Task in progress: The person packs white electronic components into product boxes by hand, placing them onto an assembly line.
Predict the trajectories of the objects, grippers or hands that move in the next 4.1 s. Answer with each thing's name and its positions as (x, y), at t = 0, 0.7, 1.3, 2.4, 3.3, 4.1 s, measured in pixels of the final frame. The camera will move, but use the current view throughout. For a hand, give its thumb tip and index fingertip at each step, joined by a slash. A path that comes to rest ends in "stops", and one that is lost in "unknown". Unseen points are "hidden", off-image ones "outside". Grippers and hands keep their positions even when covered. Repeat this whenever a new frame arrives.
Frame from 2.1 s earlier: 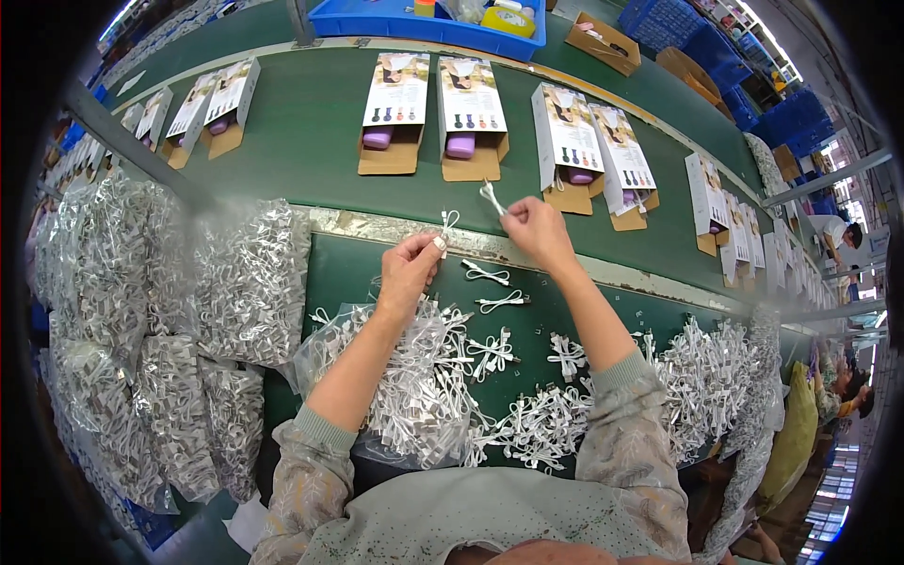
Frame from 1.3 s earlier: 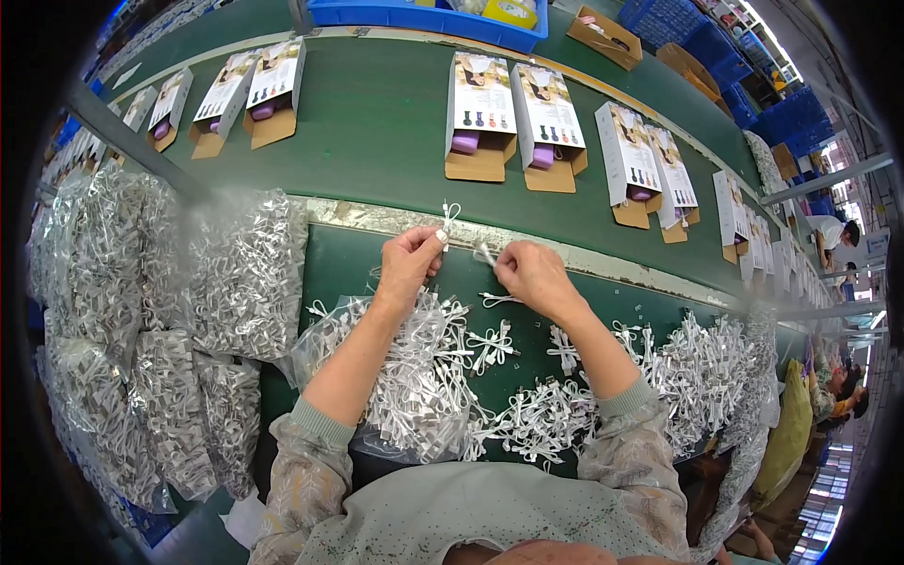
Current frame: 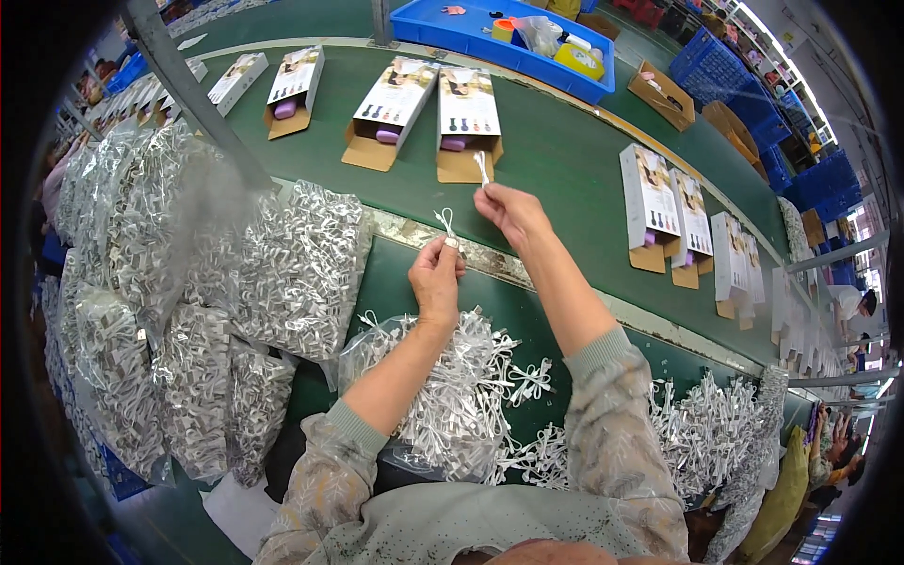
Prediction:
white coiled cable: (446, 226) (455, 176) (511, 157) (511, 157) hidden hidden
white coiled cable: hidden hidden hidden (648, 226) (690, 246) (690, 246)
white coiled cable: hidden hidden hidden hidden (593, 254) (595, 232)
left hand: (450, 243)/(450, 236) (450, 192)/(445, 195) (541, 360)/(561, 326) (617, 231)/(629, 222) (575, 267)/(563, 266) (508, 389)/(505, 346)
right hand: (489, 186)/(484, 188) (564, 297)/(572, 314) (573, 280)/(579, 294) (650, 327)/(653, 338) (646, 330)/(649, 341) (633, 333)/(637, 343)

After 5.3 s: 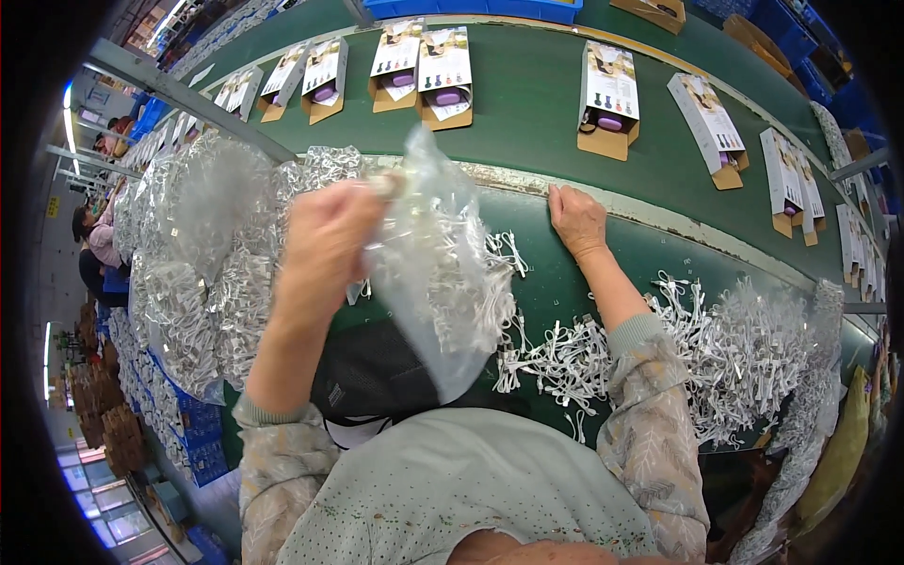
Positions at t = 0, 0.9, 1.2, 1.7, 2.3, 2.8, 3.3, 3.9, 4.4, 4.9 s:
white coiled cable: hidden (556, 163) (579, 109) (596, 112) hidden hidden hidden hidden hidden hidden
white coiled cable: hidden (564, 264) (564, 264) (564, 264) (573, 238) (566, 87) (728, 111) stops
white coiled cable: hidden hidden hidden hidden (604, 255) (638, 168) (654, 185) (738, 156) hidden hidden
white coiled cable: hidden hidden hidden hidden hidden (628, 174) (636, 227) (636, 227) (641, 223) (608, 123)
white coiled cable: hidden hidden hidden hidden hidden (624, 184) (647, 237) (647, 237) (651, 229) (690, 128)
left hand: (355, 161)/(377, 196) (327, 470)/(322, 462) (382, 416)/(380, 415) (470, 303)/(467, 299) (553, 231)/(552, 227) (567, 108)/(565, 115) (625, 166)/(631, 154) (642, 186)/(646, 176) (638, 198)/(646, 195) (602, 136)/(602, 146)
right hand: (552, 195)/(564, 208) (571, 181)/(575, 182) (583, 123)/(590, 127) (597, 114)/(609, 118) (608, 262)/(609, 250) (654, 169)/(649, 165) (683, 183)/(677, 181) (736, 155)/(737, 159) (672, 224)/(671, 215) (692, 139)/(686, 142)

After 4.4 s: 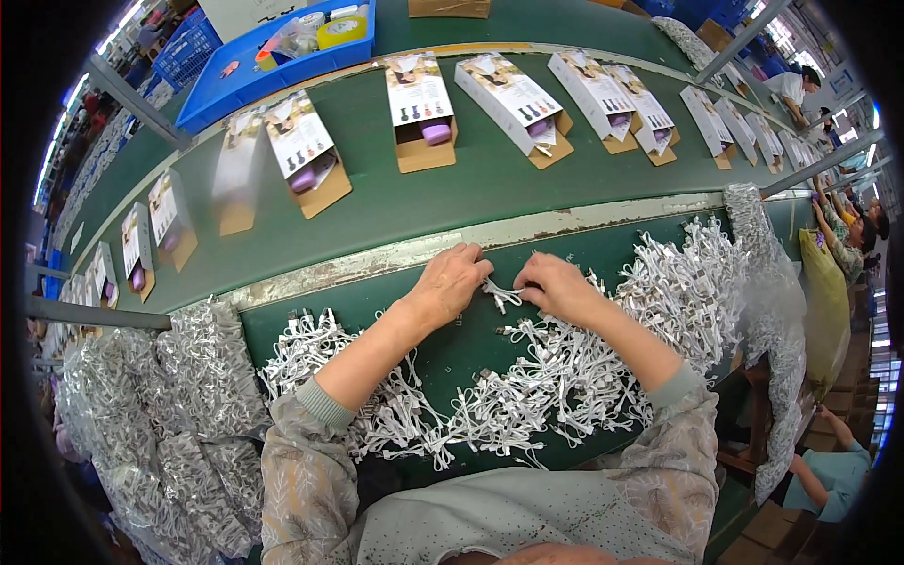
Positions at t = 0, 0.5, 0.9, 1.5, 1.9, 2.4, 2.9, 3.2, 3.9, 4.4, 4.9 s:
white coiled cable: (494, 292) (400, 206) (412, 174) (465, 141) hidden hidden hidden hidden hidden hidden hidden
white coiled cable: (508, 295) (512, 151) (497, 129) (529, 146) (529, 146) hidden hidden hidden hidden hidden hidden
white coiled cable: hidden hidden hidden hidden (341, 356) (398, 151) (375, 176) (375, 176) hidden hidden hidden
white coiled cable: hidden hidden hidden hidden (395, 368) (353, 216) (366, 187) hidden hidden hidden hidden
white coiled cable: hidden hidden hidden hidden hidden hidden (339, 370) (368, 283) (361, 221) hidden hidden
white coiled cable: hidden hidden hidden hidden hidden hidden hidden (379, 355) (327, 310) (249, 235) (263, 220)
left hand: (472, 279)/(481, 270) (397, 230)/(404, 239) (413, 190)/(419, 196) (347, 289)/(364, 279) (380, 375)/(375, 366) (343, 230)/(350, 236) (369, 210)/(362, 191) (339, 325)/(337, 288) (333, 330)/(329, 327) (265, 239)/(268, 243) (296, 278)/(294, 255)
right hand: (527, 290)/(523, 278) (518, 165)/(514, 169) (505, 139)/(505, 140) (398, 336)/(369, 330) (438, 322)/(438, 315) (434, 156)/(442, 157) (365, 394)/(344, 374) (379, 329)/(372, 320) (375, 233)/(381, 229) (316, 373)/(297, 347) (342, 391)/(350, 376)

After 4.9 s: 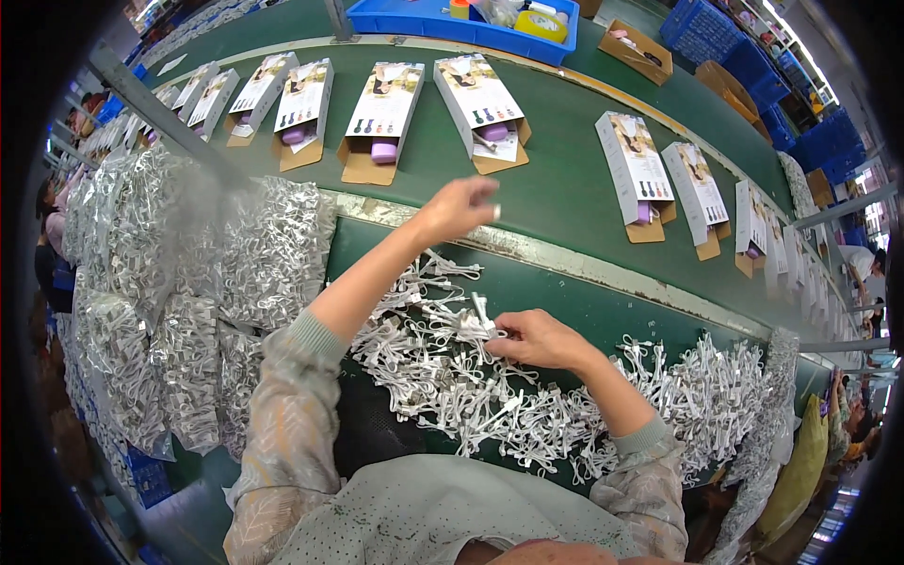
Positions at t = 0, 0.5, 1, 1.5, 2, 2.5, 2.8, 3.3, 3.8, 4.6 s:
white coiled cable: (480, 328) (520, 280) (464, 185) (470, 167) hidden hidden hidden hidden hidden hidden
white coiled cable: (477, 318) (523, 268) (513, 263) (503, 259) (463, 190) hidden hidden hidden hidden hidden
white coiled cable: (472, 328) (504, 290) (471, 282) (471, 282) (471, 282) (444, 265) (408, 178) hidden hidden hidden
white coiled cable: hidden (432, 236) (414, 239) (395, 221) (386, 228) (376, 219) (368, 222) (369, 226) (343, 219) hidden
white coiled cable: hidden (440, 258) (424, 255) (407, 242) (398, 247) (388, 240) (380, 241) (382, 243) (346, 245) (331, 244)
left hand: (493, 216)/(491, 192) (431, 244)/(423, 250) (414, 242)/(412, 248) (392, 225)/(391, 232) (384, 231)/(382, 238) (375, 222)/(373, 229) (366, 225)/(364, 232) (365, 225)/(366, 232) (332, 245)/(339, 235) (312, 243)/(317, 235)
right hand: (498, 342)/(503, 331) (537, 281)/(535, 277) (479, 198)/(477, 200) (504, 258)/(519, 263) (478, 201)/(483, 206) (457, 268)/(475, 268) (426, 191)/(438, 197) (406, 205)/(416, 197) (344, 243)/(348, 244) (354, 206)/(353, 202)

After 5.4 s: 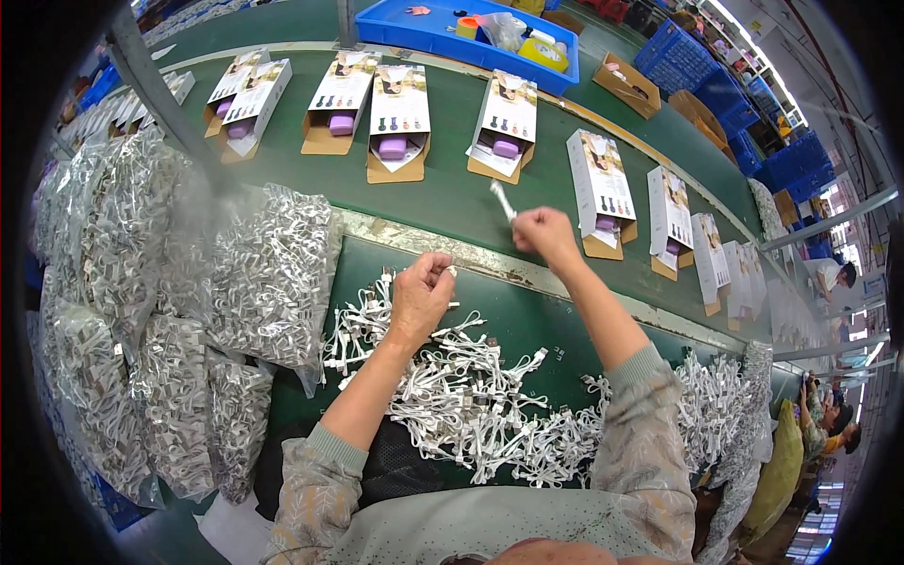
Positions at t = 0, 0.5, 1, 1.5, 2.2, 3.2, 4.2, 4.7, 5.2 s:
white coiled cable: (503, 202) (527, 162) hidden hidden hidden hidden hidden hidden hidden
white coiled cable: hidden hidden (508, 355) (609, 217) (660, 237) hidden hidden hidden hidden
white coiled cable: hidden hidden (481, 334) (539, 312) (553, 200) (595, 201) hidden hidden hidden
white coiled cable: hidden hidden (482, 340) (531, 335) (589, 241) hidden hidden hidden hidden
white coiled cable: hidden hidden hidden (528, 297) (553, 279) (540, 270) (457, 179) hidden hidden
white coiled cable: hidden hidden hidden (529, 333) (529, 333) (545, 330) (588, 260) (620, 199) (620, 199)
white coiled cable: hidden hidden hidden hidden hidden hidden hidden (480, 293) (505, 256)
left hand: (450, 274)/(448, 265) (459, 276)/(459, 267) (456, 336)/(457, 319) (507, 302)/(499, 297) (527, 212)/(527, 199) (519, 277)/(514, 271) (448, 193)/(437, 194) (468, 191)/(456, 174) (466, 275)/(477, 250)
right hand: (514, 223)/(515, 231) (538, 165)/(537, 169) (521, 358)/(518, 346) (609, 233)/(616, 229) (602, 252)/(602, 248) (579, 313)/(576, 307) (566, 200)/(571, 190) (487, 312)/(483, 296) (507, 266)/(508, 259)

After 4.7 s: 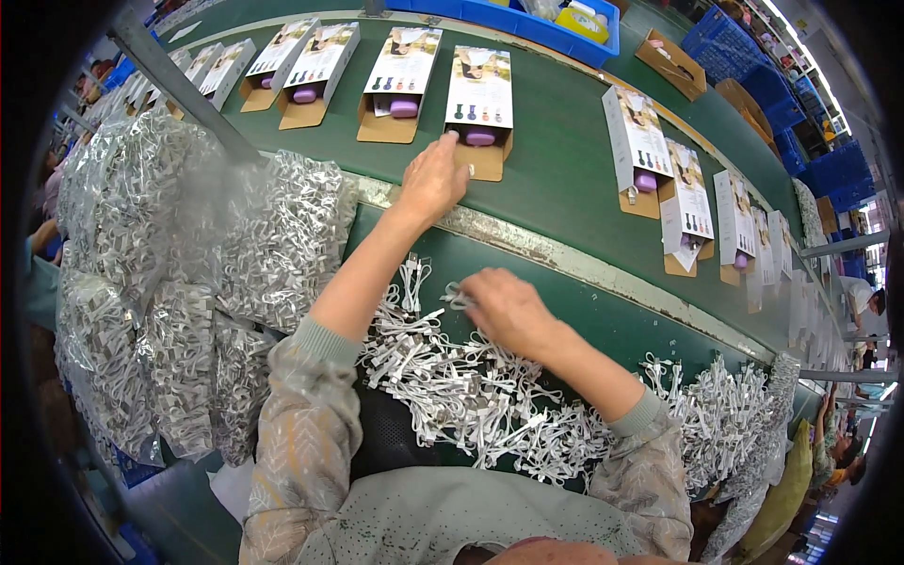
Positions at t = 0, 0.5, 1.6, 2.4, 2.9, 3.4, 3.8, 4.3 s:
white coiled cable: (456, 297) (489, 254) (494, 142) (494, 142) (494, 142) (494, 142) hidden hidden
white coiled cable: hidden (478, 289) (394, 298) (812, 332) stops
white coiled cable: hidden hidden hidden (749, 396) (771, 292) (805, 313) stops
white coiled cable: hidden hidden hidden hidden (633, 380) (634, 360) (634, 342) (689, 260)
left hand: (461, 172)/(449, 152) (448, 271)/(462, 243) (404, 305)/(398, 300) (657, 369)/(665, 352) (661, 237)/(651, 233) (651, 354)/(671, 352) (642, 349)/(639, 337) (688, 276)/(690, 267)
right hand: (474, 313)/(470, 295) (499, 262)/(504, 254) (528, 247)/(541, 264) (691, 312)/(695, 322) (701, 333)/(703, 342) (697, 327)/(701, 335) (698, 327)/(701, 336) (688, 322)/(692, 330)

